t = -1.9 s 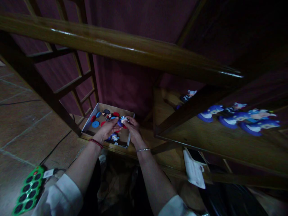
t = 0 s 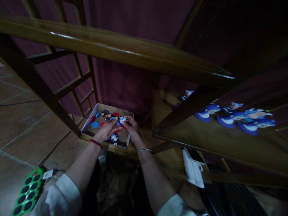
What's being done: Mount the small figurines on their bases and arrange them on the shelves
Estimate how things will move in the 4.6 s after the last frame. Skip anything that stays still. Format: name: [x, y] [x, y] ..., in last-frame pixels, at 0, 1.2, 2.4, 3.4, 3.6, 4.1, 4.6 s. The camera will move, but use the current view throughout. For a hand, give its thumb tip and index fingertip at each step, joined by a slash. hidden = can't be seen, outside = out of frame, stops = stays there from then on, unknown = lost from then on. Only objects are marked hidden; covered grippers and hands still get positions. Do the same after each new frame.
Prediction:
blue and white cartoon figurine: [123, 120] [122, 123] [121, 125] [121, 128] [120, 128] [118, 128] [117, 128]
round purple base: [120, 124] [120, 129] [119, 130] [118, 132] stops
left hand: [118, 118]/[120, 120] [120, 126]/[121, 125] [118, 128]/[120, 126] [115, 131]/[118, 130] [114, 131]/[117, 130] [112, 134]/[114, 137] [120, 143]/[121, 142]
right hand: [122, 122]/[124, 117] [122, 126]/[122, 122] [122, 128]/[120, 123] [121, 130]/[120, 128] [121, 130]/[119, 128] [120, 129]/[117, 127] [118, 130]/[116, 127]

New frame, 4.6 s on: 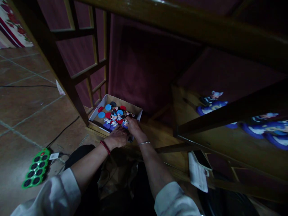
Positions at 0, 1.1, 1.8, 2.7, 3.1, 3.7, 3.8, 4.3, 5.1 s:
left hand: [128, 137]/[129, 137] [128, 145]/[129, 137] [128, 144]/[129, 135] [129, 143]/[129, 135] [129, 144]/[129, 136] [129, 142]/[129, 135] [129, 142]/[129, 135] [130, 141]/[129, 133] [132, 138]/[129, 135]

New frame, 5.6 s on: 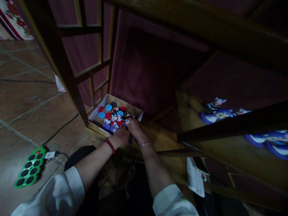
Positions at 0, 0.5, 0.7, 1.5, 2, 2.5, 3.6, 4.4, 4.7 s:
blue and white cartoon figurine: [127, 122] [127, 122] [127, 123] [126, 123] [126, 126] [130, 123] [136, 118] stops
round light blue base: [120, 113] [120, 113] [120, 113] hidden hidden [125, 116] [129, 118] stops
right hand: [128, 124]/[127, 120] [127, 124]/[126, 122] [127, 125]/[126, 123] [127, 127]/[125, 124] [127, 130]/[125, 126] [128, 125]/[127, 121] [134, 119]/[135, 116] stops

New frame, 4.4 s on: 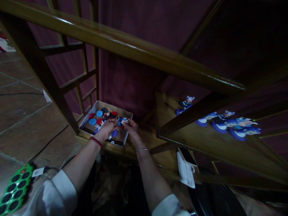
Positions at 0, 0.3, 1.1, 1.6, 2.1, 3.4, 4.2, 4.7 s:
blue and white cartoon figurine: [125, 121] [125, 121] [124, 121] [123, 122] [123, 122] [121, 126] [157, 171] outside
round light blue base: [120, 122] [120, 122] [119, 122] [119, 123] [119, 123] [120, 130] [153, 181] outside
left hand: [120, 121]/[120, 121] [120, 121]/[120, 121] [121, 121]/[121, 121] [121, 122]/[121, 123] [121, 123]/[121, 123] [121, 129]/[120, 127] [148, 171]/[155, 176] outside
right hand: [123, 123]/[125, 118] [123, 123]/[125, 118] [122, 122]/[123, 119] [121, 123]/[122, 119] [121, 124]/[121, 119] [123, 128]/[118, 124] [158, 180]/[156, 166] outside/[229, 214]

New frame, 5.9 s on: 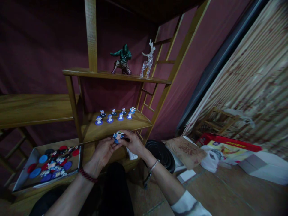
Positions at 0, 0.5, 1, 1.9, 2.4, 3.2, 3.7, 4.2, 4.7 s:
blue and white cartoon figurine: [119, 136] [119, 136] [117, 138] [117, 135] [121, 137] [123, 135] [127, 134] [131, 133] [132, 134]
round light blue base: [117, 141] [118, 141] [116, 143] [117, 140] [120, 142] [123, 141] [127, 139] [131, 138] [133, 138]
left hand: [116, 139]/[117, 137] [117, 139]/[118, 136] [118, 143]/[118, 136] [120, 138]/[120, 135] [123, 141]/[123, 138] [124, 140]/[126, 136] [128, 139]/[130, 134] [131, 137]/[132, 134] [135, 138]/[135, 136]
right hand: [119, 141]/[117, 132] [120, 140]/[117, 136] [118, 141]/[115, 138] [118, 141]/[117, 136] [120, 141]/[119, 138] [125, 139]/[123, 133] [130, 137]/[127, 133] [133, 136]/[130, 132] [134, 136]/[131, 133]

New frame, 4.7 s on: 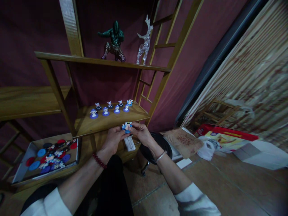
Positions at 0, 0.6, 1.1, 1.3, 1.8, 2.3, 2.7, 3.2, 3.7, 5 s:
blue and white cartoon figurine: [127, 126] [125, 126] [125, 124] [128, 123] [132, 122] [135, 119] [137, 115] [138, 111] [137, 109] [135, 107]
round light blue base: [127, 131] [125, 131] [125, 128] [127, 127] [131, 126] [134, 122] [136, 118] [138, 114] [137, 111] [134, 110]
left hand: [129, 130]/[130, 128] [127, 131]/[127, 129] [125, 129]/[126, 126] [127, 129]/[127, 126] [132, 128]/[133, 126] [134, 124]/[137, 121] [135, 120]/[137, 117] [134, 120]/[139, 115] [135, 118]/[138, 113] [134, 117]/[136, 113]
right hand: [129, 129]/[126, 125] [127, 129]/[124, 126] [124, 132]/[124, 123] [126, 130]/[126, 123] [130, 130]/[130, 123] [133, 125]/[133, 120] [134, 121]/[135, 117] [135, 115]/[136, 112] [134, 112]/[136, 109] [133, 111]/[134, 108]

